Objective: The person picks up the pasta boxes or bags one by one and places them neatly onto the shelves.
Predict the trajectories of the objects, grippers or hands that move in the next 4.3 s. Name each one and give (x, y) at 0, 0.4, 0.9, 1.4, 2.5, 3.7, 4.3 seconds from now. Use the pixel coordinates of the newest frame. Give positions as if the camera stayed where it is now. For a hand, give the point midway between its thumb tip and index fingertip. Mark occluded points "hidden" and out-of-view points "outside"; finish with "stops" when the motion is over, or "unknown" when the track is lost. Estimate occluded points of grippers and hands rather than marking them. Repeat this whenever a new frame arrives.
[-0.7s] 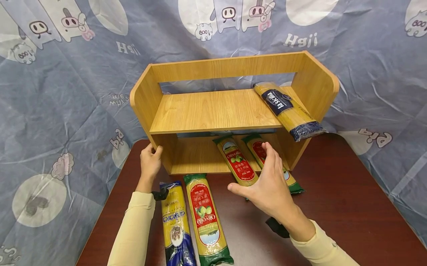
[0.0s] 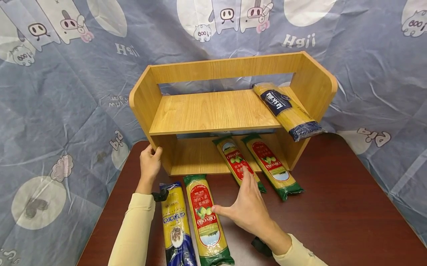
green and red Olivoila spaghetti bag: (207, 220) (207, 220) (207, 220) (207, 220) (208, 219) (210, 215) (213, 193)
right hand: (233, 186) (223, 197) (215, 207) (212, 215) (215, 226) (219, 222) (221, 200)

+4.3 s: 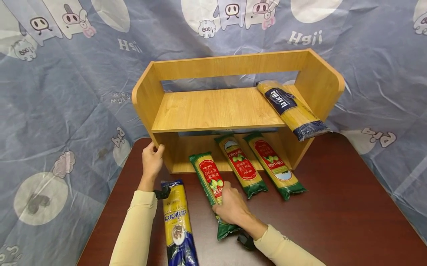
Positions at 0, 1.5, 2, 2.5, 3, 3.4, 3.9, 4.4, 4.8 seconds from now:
green and red Olivoila spaghetti bag: (216, 192) (207, 162) stops
right hand: (223, 199) (214, 168) (211, 168) (212, 168) (212, 166) (210, 164) (207, 164) (198, 180) (191, 198)

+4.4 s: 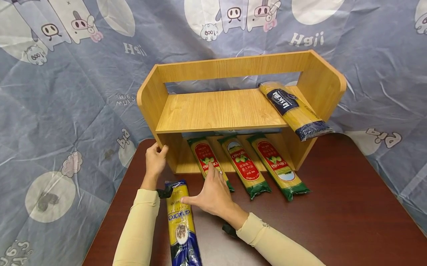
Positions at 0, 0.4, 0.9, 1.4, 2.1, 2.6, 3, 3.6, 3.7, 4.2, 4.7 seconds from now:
yellow and blue Ankara spaghetti bag: (180, 222) (180, 222) (180, 222) (180, 222) (180, 223) (182, 222) (183, 220) (184, 219) (184, 218) (184, 217) (189, 217)
right hand: (201, 179) (194, 198) (187, 214) (185, 220) (179, 228) (185, 226) (191, 225) (192, 227) (192, 226) (193, 227) (198, 227)

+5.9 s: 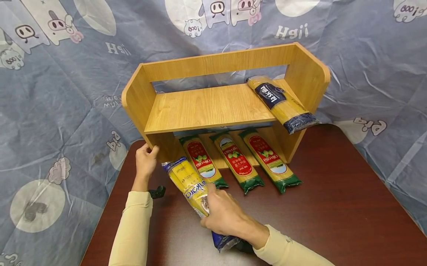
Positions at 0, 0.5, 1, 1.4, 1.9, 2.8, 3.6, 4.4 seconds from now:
yellow and blue Ankara spaghetti bag: (200, 198) (214, 181) (222, 172) (226, 156) (227, 126) (218, 103) (212, 103) (209, 106)
right hand: (210, 207) (223, 186) (230, 178) (233, 161) (234, 133) (226, 114) (217, 113) (210, 110)

